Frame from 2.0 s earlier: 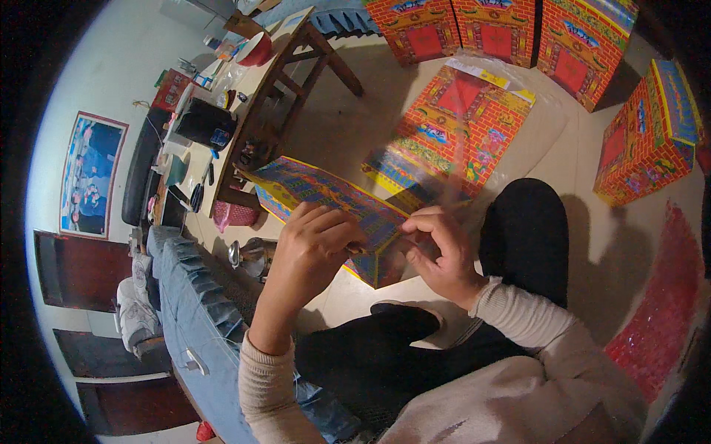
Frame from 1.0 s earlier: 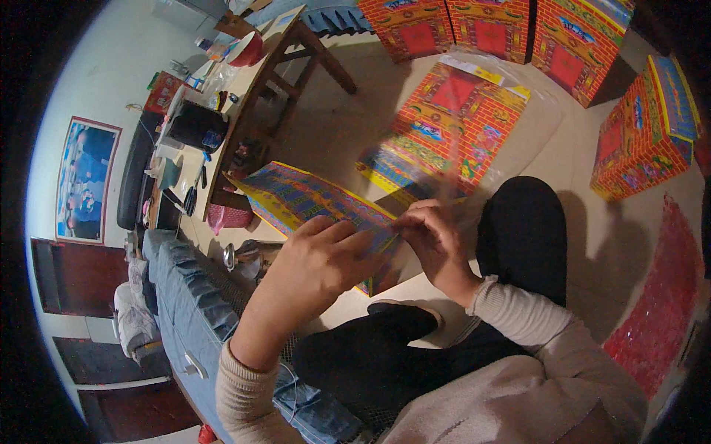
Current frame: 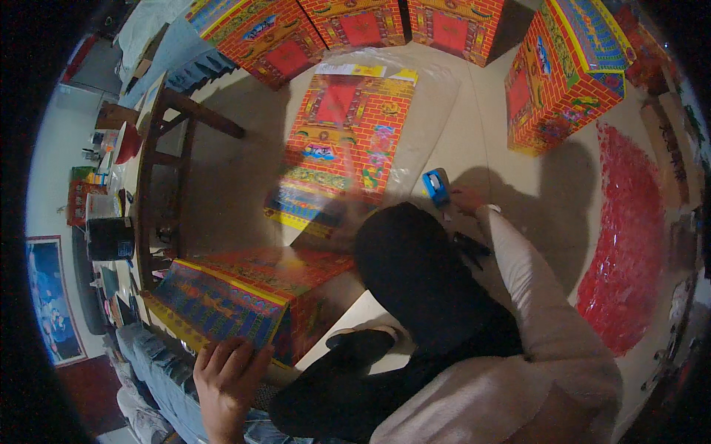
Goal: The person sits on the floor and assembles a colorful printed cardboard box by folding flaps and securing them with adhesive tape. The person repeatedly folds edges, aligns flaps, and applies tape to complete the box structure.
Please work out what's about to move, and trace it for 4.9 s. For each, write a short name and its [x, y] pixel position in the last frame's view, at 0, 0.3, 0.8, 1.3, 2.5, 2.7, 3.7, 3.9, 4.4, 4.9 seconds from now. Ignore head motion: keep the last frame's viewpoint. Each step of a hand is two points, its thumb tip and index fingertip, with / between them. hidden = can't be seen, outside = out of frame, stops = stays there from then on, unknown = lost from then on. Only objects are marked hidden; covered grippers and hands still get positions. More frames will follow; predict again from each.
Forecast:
colorful printed house-shaped cardboard box: [258, 295] [262, 289] [262, 285] [266, 281] [223, 301] [224, 300] [228, 300] [227, 302] [241, 307] [257, 291]
left hand: [257, 372]/[263, 351] [251, 372]/[257, 350] [250, 371]/[257, 346] [252, 368]/[260, 345] [272, 354]/[272, 337] [274, 353]/[276, 332] [273, 357]/[271, 343] [269, 357]/[268, 342] [261, 364]/[265, 346] [256, 370]/[264, 354]
right hand: [447, 198]/[447, 194] [441, 195]/[441, 196] [448, 206]/[450, 209] [448, 207]/[453, 210] [304, 276]/[304, 280] [303, 273]/[306, 279] [307, 290]/[313, 272] [318, 299]/[314, 278] [416, 177]/[413, 173] [442, 203]/[444, 194]

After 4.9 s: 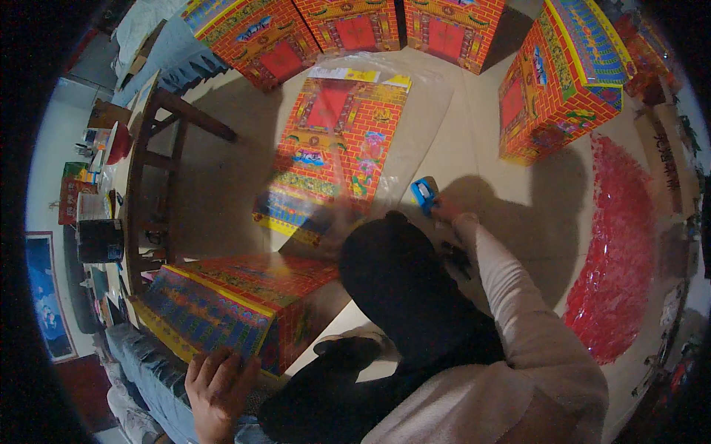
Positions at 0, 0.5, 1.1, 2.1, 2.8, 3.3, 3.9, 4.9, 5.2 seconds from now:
colorful printed house-shaped cardboard box: [242, 302] [250, 293] [249, 291] [189, 324] [191, 323] [192, 318] [195, 320] [193, 311] [194, 309]
left hand: [242, 380]/[250, 364] [238, 381]/[243, 366] [242, 372]/[244, 358] [258, 346]/[260, 330] [264, 344]/[257, 337] [264, 349]/[264, 334] [242, 353]/[242, 332] [236, 340]/[230, 338] [238, 339]/[229, 335]
right hand: [430, 210]/[432, 201] [433, 207]/[435, 211] [435, 214]/[439, 218] [304, 365]/[294, 356] [285, 346]/[281, 326] [297, 341]/[284, 326] [287, 325]/[279, 317] [259, 345]/[265, 340] [262, 342]/[265, 339]

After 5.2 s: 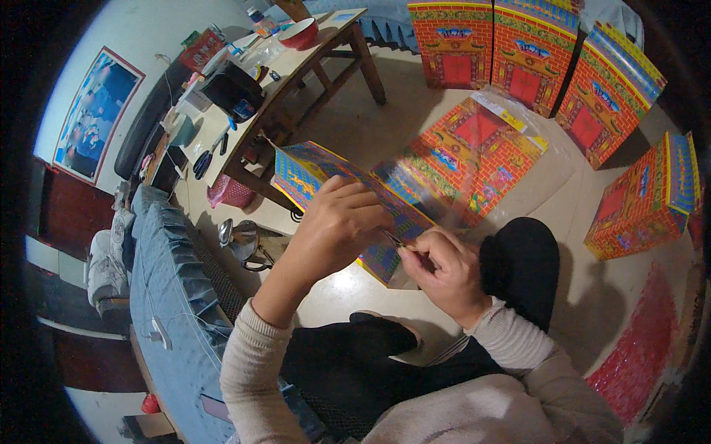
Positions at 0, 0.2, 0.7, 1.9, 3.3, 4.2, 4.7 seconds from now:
colorful printed house-shaped cardboard box: [361, 186] [365, 215] [364, 266] [395, 255] [393, 261] [394, 255] [391, 256]
left hand: [382, 238]/[383, 228] [370, 231]/[368, 222] [374, 257]/[367, 251] [371, 263]/[369, 253] [329, 268]/[337, 257] [375, 270]/[375, 261] [370, 270]/[371, 260]
right hand: [403, 253]/[414, 251] [391, 254]/[401, 242] [397, 268]/[403, 252] [411, 261]/[417, 252] [520, 268]/[521, 272] [527, 272]/[526, 275] [523, 267]/[521, 269]

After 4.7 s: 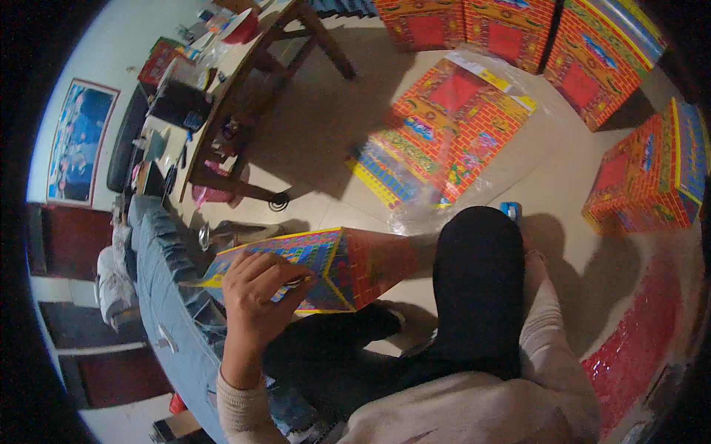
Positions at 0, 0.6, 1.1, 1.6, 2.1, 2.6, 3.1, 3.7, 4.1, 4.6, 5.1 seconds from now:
colorful printed house-shaped cardboard box: [324, 266] [323, 266] [316, 270] [314, 267] [316, 268] [319, 268] [318, 265] [326, 263] [342, 263] [322, 258] [326, 258]
left hand: [304, 283]/[301, 276] [308, 278]/[301, 273] [316, 279]/[309, 271] [317, 278]/[312, 271] [315, 279]/[309, 271] [312, 275]/[306, 267] [311, 275]/[305, 266] [306, 272]/[302, 263] [286, 278]/[284, 269] [296, 269]/[292, 259] [306, 268]/[299, 258]
right hand: [515, 240]/[513, 243] [516, 218]/[514, 219] [361, 222]/[360, 207] [334, 245]/[345, 236] [337, 249]/[347, 247] [352, 258]/[352, 246] [373, 276]/[333, 241] [456, 274]/[442, 272] [509, 230]/[510, 227] [517, 219]/[518, 208] [487, 254]/[482, 233]

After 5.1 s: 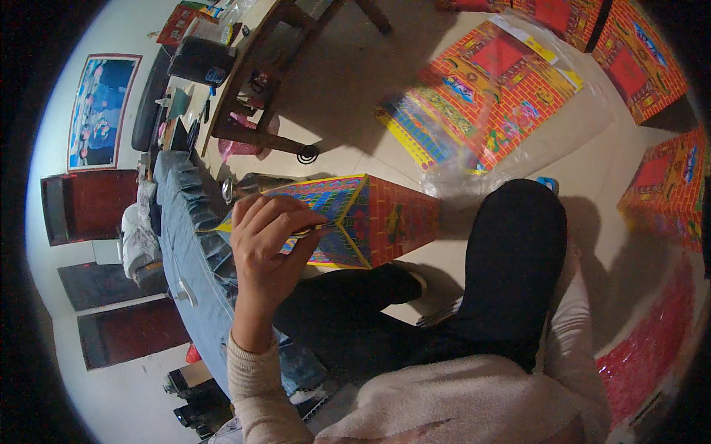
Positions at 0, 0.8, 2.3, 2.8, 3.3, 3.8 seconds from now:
colorful printed house-shaped cardboard box: [344, 220] [324, 225] [271, 243] [272, 242] [266, 245] [273, 241]
left hand: [323, 229]/[315, 218] [325, 224]/[318, 213] [347, 232]/[338, 220] [345, 232]/[336, 223] [342, 226]/[322, 200] [339, 228]/[326, 209]
right hand: [518, 231]/[516, 208] [546, 176]/[545, 151] [375, 235]/[359, 174] [397, 225]/[368, 190] [372, 212]/[364, 203] [381, 211]/[379, 201]

